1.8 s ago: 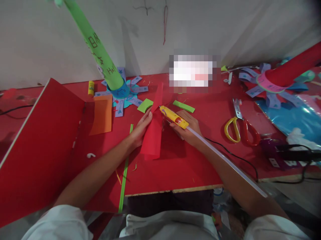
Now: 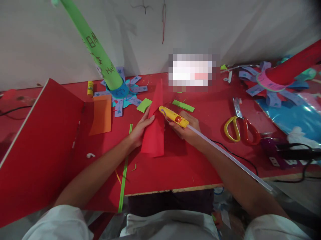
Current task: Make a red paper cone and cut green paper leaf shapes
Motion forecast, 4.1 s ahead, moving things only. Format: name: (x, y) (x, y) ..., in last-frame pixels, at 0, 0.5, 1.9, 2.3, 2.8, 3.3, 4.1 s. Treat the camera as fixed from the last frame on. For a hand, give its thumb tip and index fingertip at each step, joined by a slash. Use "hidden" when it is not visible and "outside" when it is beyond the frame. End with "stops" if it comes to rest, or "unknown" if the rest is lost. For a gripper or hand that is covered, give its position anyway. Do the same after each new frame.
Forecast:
red paper cone: (155, 125) (157, 125) (157, 121) (156, 120) stops
left hand: (156, 116)/(155, 105) (158, 117)/(152, 103) (150, 109)/(157, 105) (150, 113)/(161, 113) (151, 113)/(162, 111) (152, 110)/(157, 104) (151, 109)/(155, 105)

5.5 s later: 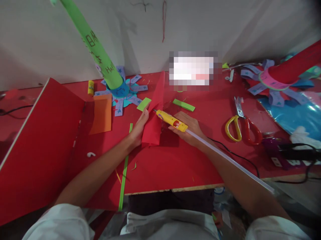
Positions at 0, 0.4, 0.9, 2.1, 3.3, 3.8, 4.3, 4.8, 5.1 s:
yellow hot glue gun: (173, 121) (171, 123) (173, 121) (179, 115) (174, 121) (174, 121) (173, 121) (177, 119) (188, 115)
left hand: (148, 110)/(153, 107) (150, 110)/(152, 103) (158, 120)/(154, 101) (157, 119)/(152, 103) (154, 116)/(154, 108) stops
right hand: (168, 128)/(172, 126) (167, 129)/(171, 125) (169, 127)/(175, 127) (173, 120)/(184, 124) (170, 126)/(171, 123) (170, 127)/(171, 123) (169, 126)/(171, 124) (172, 124)/(172, 119) (184, 120)/(185, 115)

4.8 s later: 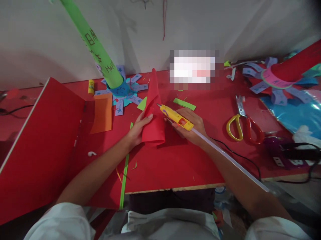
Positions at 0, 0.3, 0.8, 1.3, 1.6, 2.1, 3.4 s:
red paper cone: (154, 112) (154, 112) (154, 109) (149, 104) (148, 103) (146, 98) (161, 103)
yellow hot glue gun: (177, 118) (189, 114) (210, 110) stops
left hand: (154, 115)/(154, 111) (154, 114)/(156, 110) (157, 118)/(155, 105) (157, 109)/(153, 102) (135, 79)/(147, 86) (122, 70)/(132, 74) (118, 66)/(112, 71)
right hand: (172, 124)/(172, 118) (184, 119)/(186, 114) (212, 117)/(213, 110) (170, 127)/(170, 125) (177, 123)/(174, 121) (187, 114)/(171, 110) (174, 125)/(169, 118)

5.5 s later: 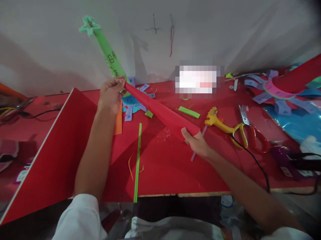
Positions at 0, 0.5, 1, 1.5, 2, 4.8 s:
red paper cone: (165, 114) (166, 109) (166, 113) (165, 107) (163, 104) (160, 103)
left hand: (127, 80)/(123, 84) (123, 76)/(122, 83) (125, 77)/(121, 84) (122, 74)/(119, 81) (121, 74)/(118, 83) unknown
right hand: (181, 129)/(179, 134) (186, 124)/(180, 121) (183, 131)/(177, 124) (185, 122)/(182, 123) (183, 121)/(183, 120) (185, 120)/(185, 118)

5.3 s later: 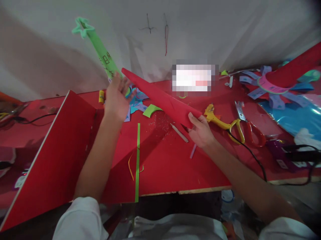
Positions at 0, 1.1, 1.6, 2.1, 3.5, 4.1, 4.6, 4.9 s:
red paper cone: (164, 101) (162, 97) (162, 96) (163, 96) (173, 111) (168, 110) (160, 96) (154, 86)
left hand: (117, 74)/(123, 75) (163, 94)/(159, 92) (162, 100)/(159, 92) (176, 109)/(171, 97) (186, 143)/(184, 134) (166, 124)/(167, 103) unknown
right hand: (189, 114)/(187, 113) (181, 120)/(180, 117) (182, 120)/(181, 117) unknown

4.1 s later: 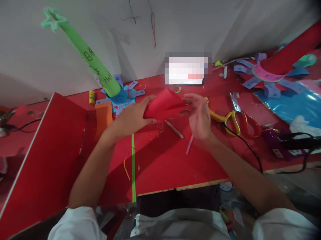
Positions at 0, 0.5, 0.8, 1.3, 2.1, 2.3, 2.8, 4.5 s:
red paper cone: (160, 107) (149, 92) (142, 83) (160, 100) (157, 97) (153, 93) (144, 94) (144, 90)
red and yellow scissors: (240, 116) (240, 116) (240, 116) (240, 116) (251, 103) (241, 105) (223, 106) hidden
right hand: (204, 98)/(186, 98) (179, 107)/(178, 110) (210, 110)/(210, 111) (232, 118)/(241, 115) (238, 109)/(249, 108) (228, 110)/(239, 109) (198, 117)/(202, 121) unknown

